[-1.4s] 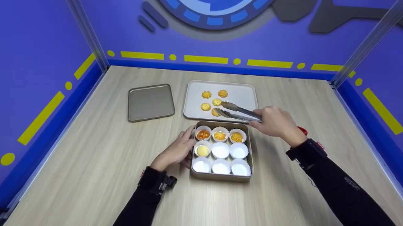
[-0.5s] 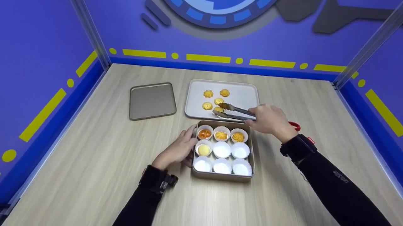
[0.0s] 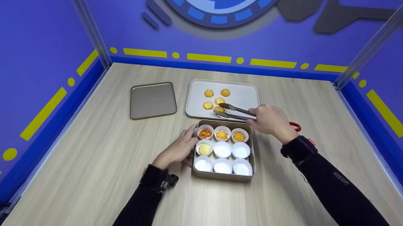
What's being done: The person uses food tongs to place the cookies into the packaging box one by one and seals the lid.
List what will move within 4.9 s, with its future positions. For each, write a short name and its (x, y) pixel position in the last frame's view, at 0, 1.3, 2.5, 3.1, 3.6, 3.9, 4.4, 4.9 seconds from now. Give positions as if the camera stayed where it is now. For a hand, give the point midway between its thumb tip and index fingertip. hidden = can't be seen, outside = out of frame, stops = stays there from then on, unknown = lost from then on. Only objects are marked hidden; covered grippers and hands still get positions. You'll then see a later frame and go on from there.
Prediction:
metal tongs with red handle: (257, 117) (277, 138) (275, 153) (276, 151) (272, 121) (261, 113) (253, 113) (253, 113)
round golden cookie: (220, 109) (225, 126) (222, 149) stops
right hand: (250, 120) (268, 140) (266, 157) (266, 153) (263, 124) (256, 118) (249, 118) (249, 117)

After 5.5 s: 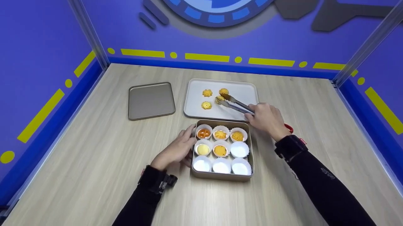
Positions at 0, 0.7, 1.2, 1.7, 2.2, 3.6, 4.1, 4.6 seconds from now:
metal tongs with red handle: (253, 113) (278, 118) (295, 137) (291, 142) (288, 144) (282, 115) (257, 106) (252, 104)
yellow swirl cookie: (220, 99) (231, 104) (237, 133) (239, 144) (238, 147) (237, 151) stops
right hand: (250, 117) (270, 123) (283, 142) (282, 149) (280, 150) (273, 121) (255, 110) (249, 108)

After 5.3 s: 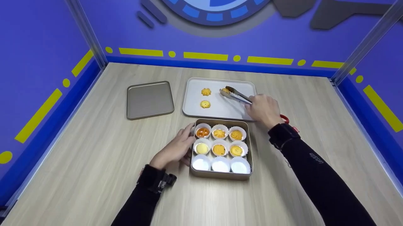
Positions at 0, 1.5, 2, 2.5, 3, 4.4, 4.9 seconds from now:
metal tongs with red handle: (254, 104) (260, 151) (256, 159) (254, 161) (254, 161) (240, 111) (238, 112)
orange ridged swirl cookie: (225, 90) (206, 146) (202, 157) (201, 161) (201, 162) stops
right hand: (252, 108) (252, 154) (249, 162) (247, 164) (246, 164) (237, 117) (236, 117)

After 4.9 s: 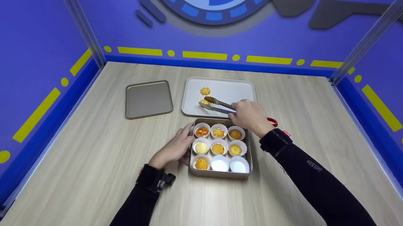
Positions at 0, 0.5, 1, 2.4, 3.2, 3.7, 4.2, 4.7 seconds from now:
metal tongs with red handle: (237, 111) (239, 111) (256, 112) (275, 159) (275, 159) (275, 159) (277, 155) (268, 124)
yellow swirl cookie: (205, 102) (205, 101) (214, 97) (219, 161) (219, 162) (220, 163) stops
right hand: (236, 116) (237, 115) (250, 116) (266, 163) (265, 164) (266, 164) (266, 160) (260, 129)

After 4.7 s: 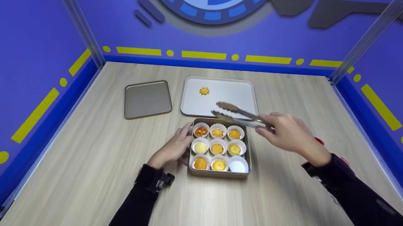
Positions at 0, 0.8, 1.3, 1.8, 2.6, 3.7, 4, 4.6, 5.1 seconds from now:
metal tongs with red handle: (268, 124) (239, 101) (232, 99) (230, 100) (242, 101) (289, 141) (295, 146) (293, 149) (293, 149)
flower-shaped cookie: (204, 91) (204, 91) (204, 91) (204, 90) (211, 90) (230, 144) (236, 154) (237, 162) (238, 162)
right hand: (259, 128) (235, 106) (231, 105) (229, 105) (239, 105) (276, 147) (281, 153) stops

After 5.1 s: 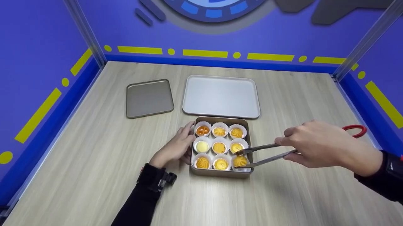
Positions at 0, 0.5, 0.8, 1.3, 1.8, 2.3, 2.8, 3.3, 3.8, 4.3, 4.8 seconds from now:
metal tongs with red handle: (295, 148) (292, 148) (293, 149) (310, 125) (320, 126) (317, 130) (318, 132) (318, 134) stops
right hand: (283, 155) (281, 156) (282, 156) (294, 130) (311, 124) (312, 128) (313, 134) (313, 140) (304, 116) (263, 122) (252, 130)

